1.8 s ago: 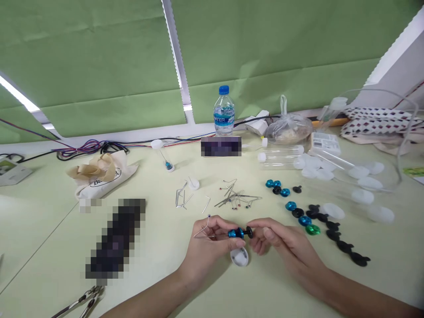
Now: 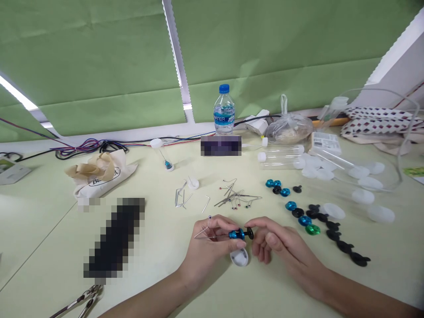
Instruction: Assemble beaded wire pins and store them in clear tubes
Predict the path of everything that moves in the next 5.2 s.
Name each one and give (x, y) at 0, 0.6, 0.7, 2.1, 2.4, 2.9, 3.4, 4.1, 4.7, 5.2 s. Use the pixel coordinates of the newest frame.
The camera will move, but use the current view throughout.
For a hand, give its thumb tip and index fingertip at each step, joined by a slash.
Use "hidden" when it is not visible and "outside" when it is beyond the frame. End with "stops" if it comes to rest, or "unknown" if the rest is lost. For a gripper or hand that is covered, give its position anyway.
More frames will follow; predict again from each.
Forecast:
wire pin with blue and black beads: (239, 234) (239, 234) (239, 234) (239, 234) (238, 231) (238, 231) (237, 230) (238, 229) (238, 210) (237, 213)
left hand: (245, 245)/(239, 234) (246, 245)/(238, 234) (245, 245)/(238, 233) (246, 245)/(238, 234) (244, 242)/(237, 232) (244, 241)/(236, 230) (243, 240)/(236, 230) (243, 239)/(234, 228) (242, 217)/(234, 209) (242, 222)/(234, 210)
right hand: (266, 232)/(248, 228) (266, 231)/(247, 226) (266, 231)/(247, 226) (271, 230)/(249, 228) (270, 229)/(247, 227) (270, 230)/(246, 224) (272, 228)/(246, 223) (273, 229)/(248, 219) (259, 208)/(242, 205) (249, 214)/(244, 217)

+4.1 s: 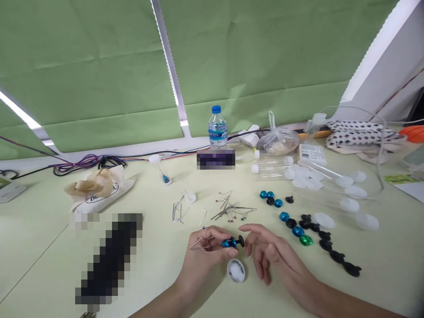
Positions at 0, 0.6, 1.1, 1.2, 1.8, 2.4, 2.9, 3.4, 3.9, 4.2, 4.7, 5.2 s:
wire pin with blue and black beads: (232, 242) (231, 222) (231, 226) (232, 226) (231, 225) (231, 226) (230, 225) stops
left hand: (237, 252)/(228, 241) (235, 230)/(228, 222) (236, 235)/(228, 223) (235, 235)/(228, 223) (236, 236)/(228, 223) (236, 237)/(228, 224) (235, 235)/(228, 223) (235, 234)/(227, 223) stops
right hand: (264, 240)/(242, 231) (251, 219)/(237, 217) (242, 226)/(239, 229) (244, 223)/(237, 228) (241, 230)/(237, 219) (243, 224)/(239, 225) (254, 217)/(237, 219) stops

